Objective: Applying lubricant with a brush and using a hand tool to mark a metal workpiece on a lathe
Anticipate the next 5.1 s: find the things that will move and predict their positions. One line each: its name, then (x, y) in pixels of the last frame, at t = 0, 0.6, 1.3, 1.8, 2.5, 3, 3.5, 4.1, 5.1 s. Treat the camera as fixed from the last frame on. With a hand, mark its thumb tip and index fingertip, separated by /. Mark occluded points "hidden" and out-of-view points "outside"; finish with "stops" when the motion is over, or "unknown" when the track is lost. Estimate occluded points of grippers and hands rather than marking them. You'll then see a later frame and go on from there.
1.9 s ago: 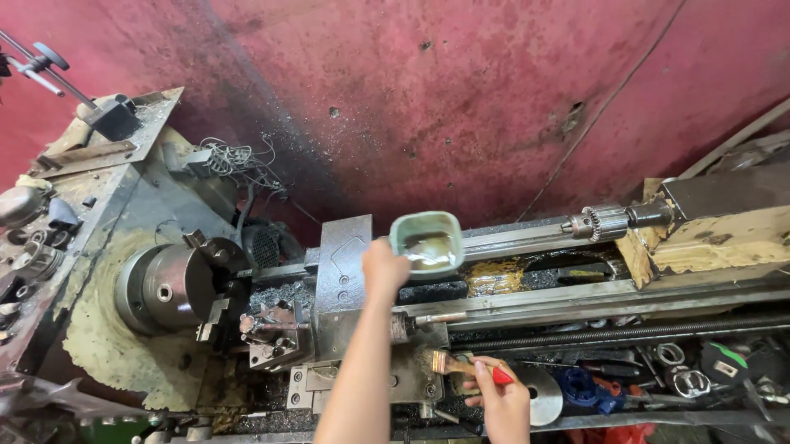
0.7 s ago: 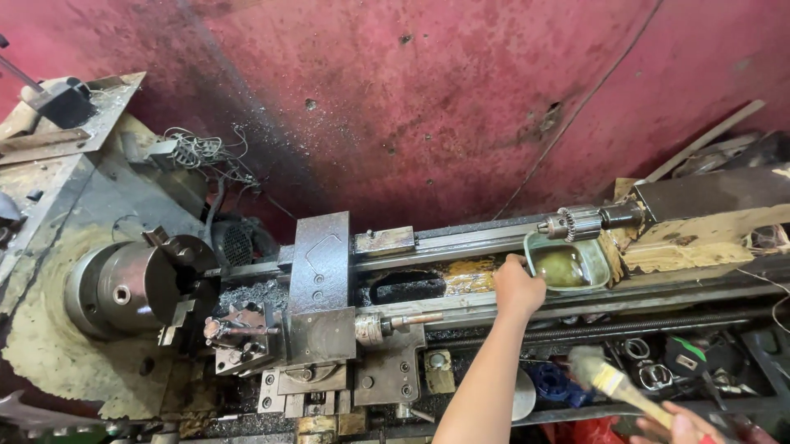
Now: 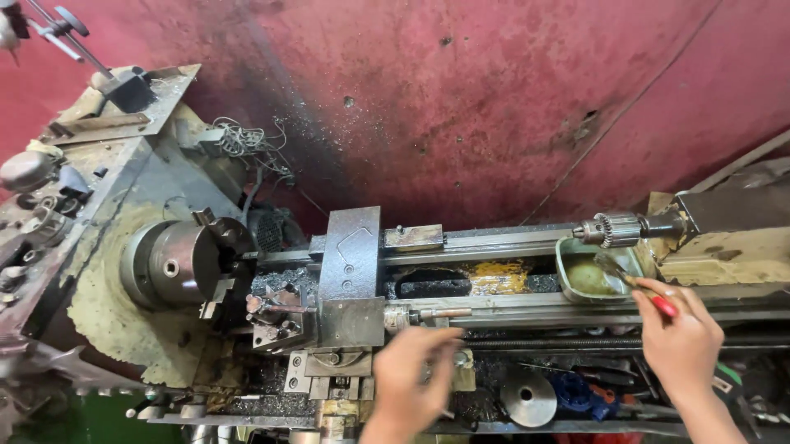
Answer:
paintbrush with red-tipped handle: (634, 282) (608, 276) (558, 291) (521, 309) (400, 260) (370, 264) (360, 264) (362, 262) (359, 252)
left hand: (451, 344)/(460, 333) (266, 265)/(260, 247) (274, 251)/(274, 251) (294, 248)/(293, 252) (292, 254)/(292, 251) (287, 253)/(289, 251) stops
right hand: (641, 290)/(639, 281) (607, 285)/(619, 286) (561, 312)/(565, 294) (523, 323)/(515, 305) (397, 257)/(400, 253) (369, 259)/(375, 260) (358, 254)/(365, 259) (364, 249)/(364, 253) (360, 238)/(364, 241)

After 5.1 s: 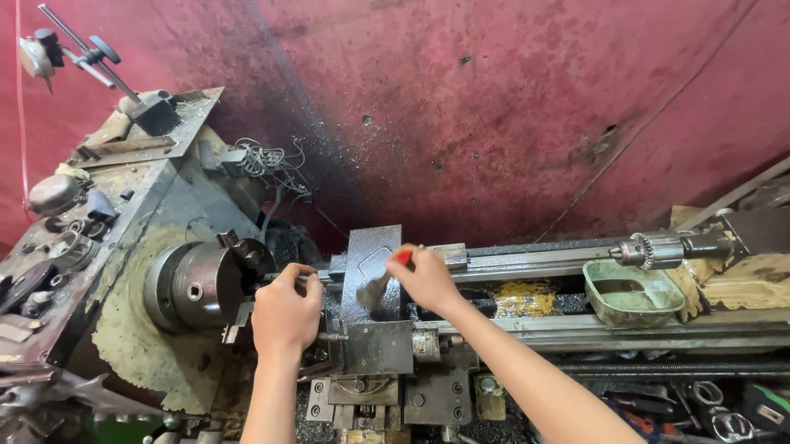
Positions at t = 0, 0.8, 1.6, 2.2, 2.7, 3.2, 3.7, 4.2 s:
paintbrush with red-tipped handle: (385, 276) (381, 277) (390, 248) (370, 287) (355, 295) (366, 272) (361, 269) (351, 286)
right hand: (387, 262)/(390, 265) (383, 264)/(385, 272) (380, 256)/(385, 257) (360, 297)/(365, 292) (351, 299)/(354, 296) (359, 279)/(362, 277) (352, 279)/(357, 273) (343, 284)/(350, 287)

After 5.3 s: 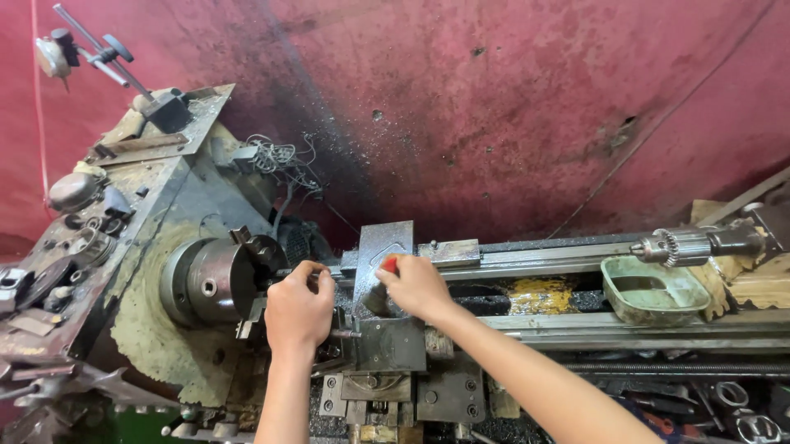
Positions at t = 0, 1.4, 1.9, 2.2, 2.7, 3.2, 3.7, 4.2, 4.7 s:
paintbrush with red-tipped handle: (381, 284) (398, 256) (383, 285) (397, 256) (377, 288) (398, 256) (383, 286) (399, 259) (382, 283)
right hand: (376, 273)/(380, 280) (394, 265)/(396, 262) (377, 281)/(379, 281) (392, 260)/(393, 262) (372, 291)/(375, 291) (393, 262)/(395, 263) (379, 283)/(382, 281) (392, 268)/(396, 268) (378, 278)/(381, 284)

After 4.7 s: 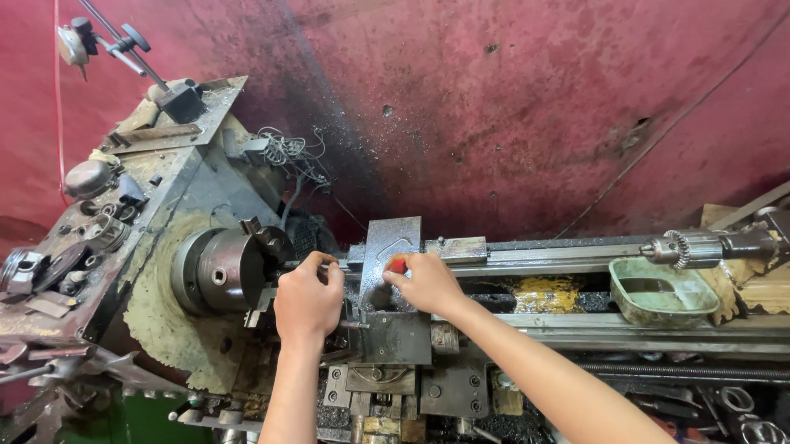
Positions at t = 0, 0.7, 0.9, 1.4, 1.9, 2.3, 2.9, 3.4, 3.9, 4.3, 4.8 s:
paintbrush with red-tipped handle: (389, 279) (385, 284) (383, 278) (404, 254) (390, 281) (405, 247) (364, 274) (408, 223) (368, 267) (416, 228) (412, 280)
right hand: (385, 273)/(388, 279) (379, 284)/(383, 283) (380, 274)/(385, 279) (397, 259)/(400, 260) (385, 277)/(388, 281) (399, 254)/(404, 253) (358, 273)/(362, 275) (407, 231)/(406, 227) (365, 262)/(371, 264) (410, 234)/(416, 233) (407, 276)/(413, 279)

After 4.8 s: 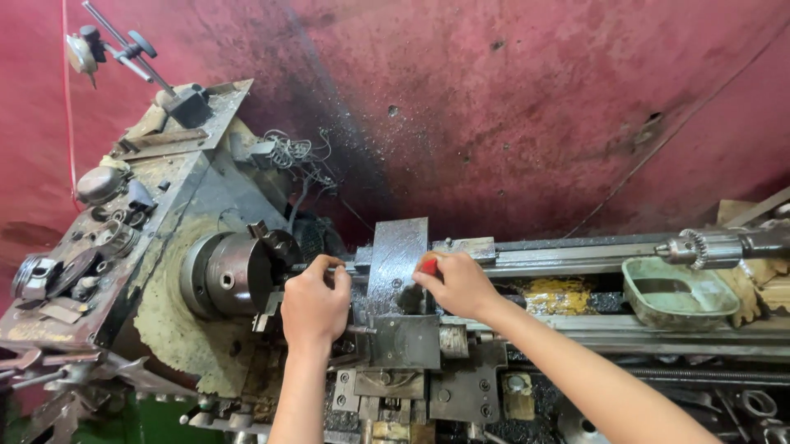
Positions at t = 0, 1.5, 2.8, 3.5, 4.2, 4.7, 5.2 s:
paintbrush with red-tipped handle: (418, 280) (408, 280) (409, 263) (390, 276) (380, 286) (402, 254) (449, 228)
right hand: (413, 275)/(420, 279) (404, 287)/(410, 286) (403, 266)/(406, 265) (383, 279)/(388, 277) (374, 287)/(381, 290) (395, 251)/(401, 255) (451, 221)/(455, 225)

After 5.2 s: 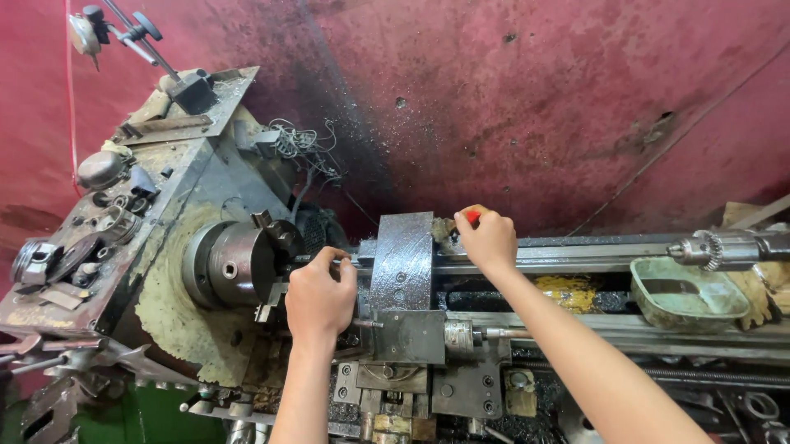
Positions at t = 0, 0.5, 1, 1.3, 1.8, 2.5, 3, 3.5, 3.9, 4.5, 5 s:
paintbrush with red-tipped handle: (456, 224) (464, 230) (502, 220) (498, 229) (457, 222) (440, 266) (430, 248) (391, 277) (410, 264) (410, 252) (401, 250)
right hand: (458, 218)/(461, 222) (466, 223)/(467, 227) (504, 209)/(510, 215) (500, 219)/(506, 223) (459, 221)/(460, 219) (433, 264)/(439, 265) (423, 254)/(429, 256) (388, 284)/(390, 278) (402, 265)/(414, 265) (402, 257)/(413, 262) (394, 259)/(402, 258)

